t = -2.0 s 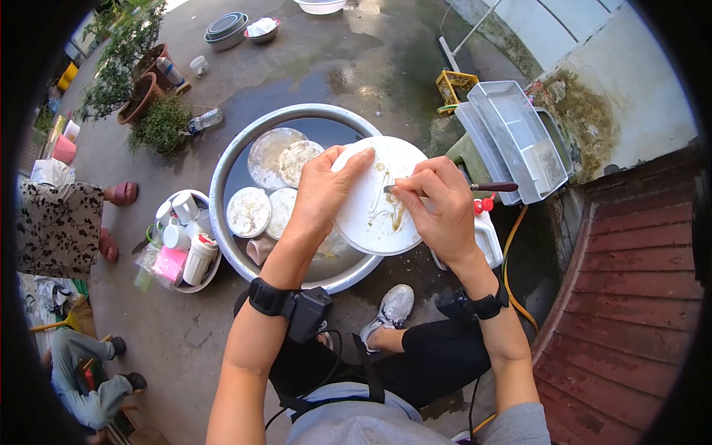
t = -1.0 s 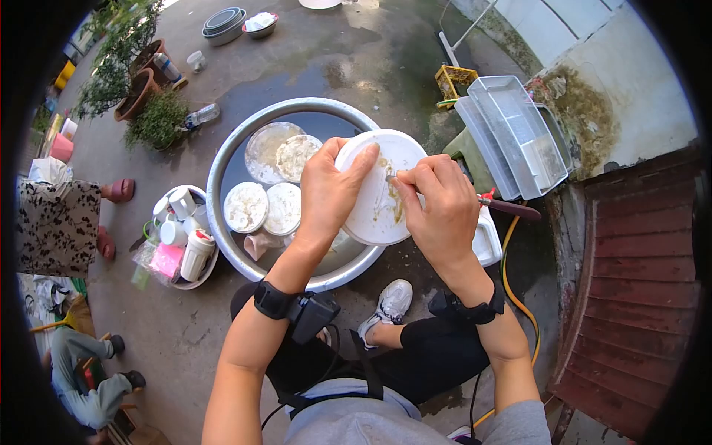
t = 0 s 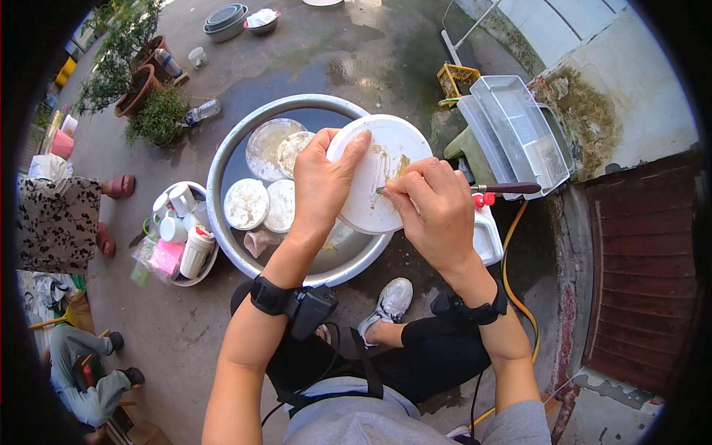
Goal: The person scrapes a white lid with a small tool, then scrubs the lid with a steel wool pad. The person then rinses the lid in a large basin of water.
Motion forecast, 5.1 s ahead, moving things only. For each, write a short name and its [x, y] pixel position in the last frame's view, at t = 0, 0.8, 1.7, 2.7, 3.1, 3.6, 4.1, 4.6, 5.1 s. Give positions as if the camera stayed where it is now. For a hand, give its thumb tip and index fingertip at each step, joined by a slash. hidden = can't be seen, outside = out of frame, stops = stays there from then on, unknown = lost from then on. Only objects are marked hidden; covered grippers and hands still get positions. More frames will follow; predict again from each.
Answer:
white round plastic lid: [378, 174] [380, 198] [378, 154] [401, 172] [400, 160] [402, 163] [401, 162] [402, 161] [398, 156]
small knife with dark red handle: [462, 189] [457, 179] [465, 185] [479, 171] [481, 179] [480, 181] [476, 185] [477, 186] [468, 187]
left hand: [366, 135]/[360, 145] [384, 152]/[375, 161] [355, 126]/[350, 132] [393, 187]/[388, 163] [389, 162]/[391, 146] [392, 155]/[396, 149] [392, 156]/[391, 143] [392, 157]/[393, 146] [386, 153]/[387, 142]
right hand: [390, 192]/[402, 191] [392, 188]/[404, 184] [422, 163]/[431, 159] [455, 149]/[457, 149] [426, 161]/[435, 154] [424, 160]/[435, 153] [425, 163]/[436, 159] [427, 162]/[438, 160] [417, 167]/[427, 163]

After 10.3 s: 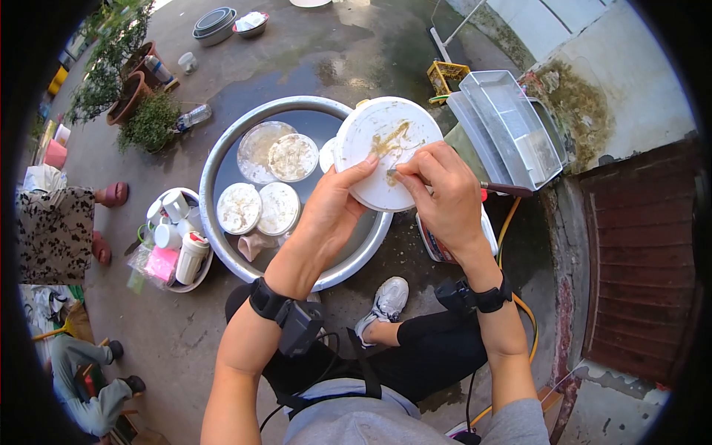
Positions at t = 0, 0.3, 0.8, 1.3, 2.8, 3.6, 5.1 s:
white round plastic lid: [388, 154] [386, 145] [397, 150] [391, 149] [392, 149] [393, 151] [392, 173]
small knife with dark red handle: [463, 182] [480, 185] [482, 194] [476, 197] [470, 191] [482, 198] [476, 181]
left hand: [372, 154]/[375, 145] [370, 146]/[372, 139] [388, 158]/[382, 143] [384, 160]/[377, 144] [380, 156]/[373, 142] [388, 162]/[380, 145] [382, 154]/[385, 145]
right hand: [403, 176]/[412, 171] [436, 152]/[443, 149] [437, 153]/[444, 152] [426, 158]/[436, 158] [429, 154]/[439, 148] [429, 158]/[436, 153] [418, 162]/[420, 153]

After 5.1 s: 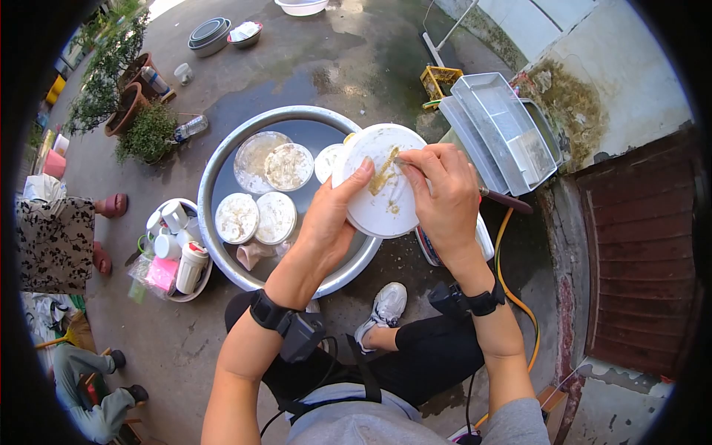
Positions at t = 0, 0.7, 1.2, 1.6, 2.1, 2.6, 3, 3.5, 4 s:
white round plastic lid: [382, 180] [381, 180] [378, 175] [380, 178] [379, 178] [377, 178] [376, 174] [368, 163] [384, 162]
right hand: [407, 168]/[409, 159] [404, 170]/[408, 162] [396, 175]/[398, 169] [400, 175]/[402, 169] [401, 174]/[403, 168] [402, 176]/[402, 170] [394, 180]/[395, 176] [385, 190]/[386, 185] [401, 167]/[407, 158]

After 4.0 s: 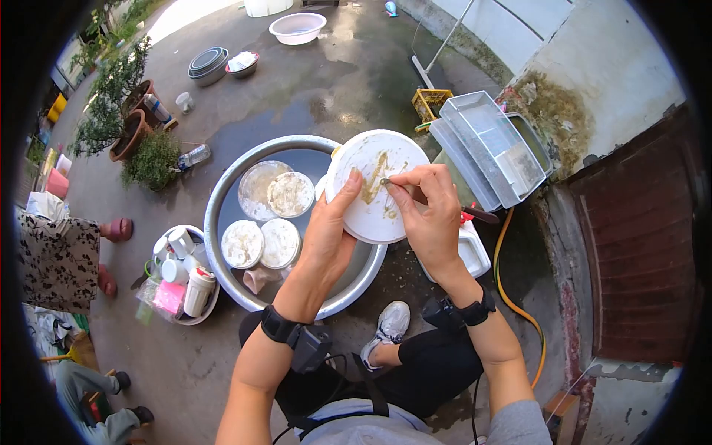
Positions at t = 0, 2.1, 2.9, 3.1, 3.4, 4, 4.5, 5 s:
white round plastic lid: [378, 186] hidden [377, 189] [375, 188] [374, 187] [372, 187] [375, 202] [376, 216]
right hand: [394, 189]/[399, 182] [394, 194]/[398, 190] [396, 195]/[402, 192] [389, 205]/[393, 200] unknown

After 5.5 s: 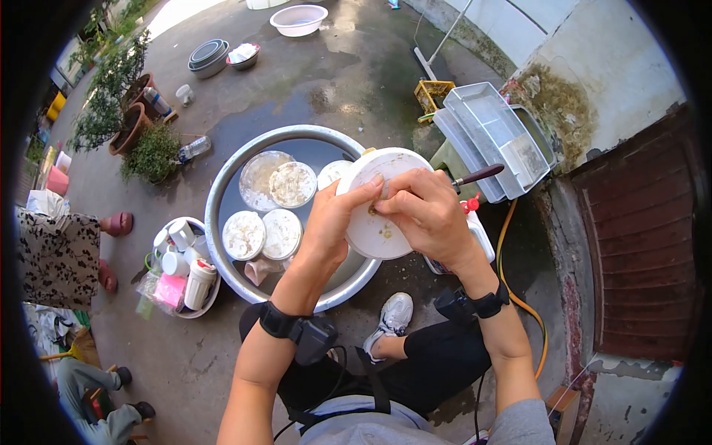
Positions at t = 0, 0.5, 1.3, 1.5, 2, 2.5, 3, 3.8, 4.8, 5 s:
white round plastic lid: [385, 202] [383, 190] [384, 188] [381, 183] [380, 176] [378, 176] [371, 172] [369, 169] [377, 175] [374, 173]
small knife with dark red handle: [443, 188] [452, 193] [450, 196] [441, 199] [443, 202] [451, 204] [438, 206] [435, 212] [448, 209] [444, 204]
left hand: [381, 180]/[381, 175] [371, 169]/[370, 160] [369, 167]/[369, 161] [363, 164]/[364, 156] [358, 160]/[362, 152] [365, 165]/[364, 155] [354, 159]/[356, 149] [351, 162]/[351, 150] [366, 170]/[364, 155] [360, 166]/[361, 152]
right hand: [386, 215]/[387, 212] [396, 193]/[399, 188] [393, 196]/[396, 191] [388, 196]/[394, 193] [390, 195]/[395, 191] [397, 190]/[401, 184] [384, 199]/[389, 194] [382, 198]/[387, 190] [397, 184]/[403, 179] [393, 192]/[399, 185]

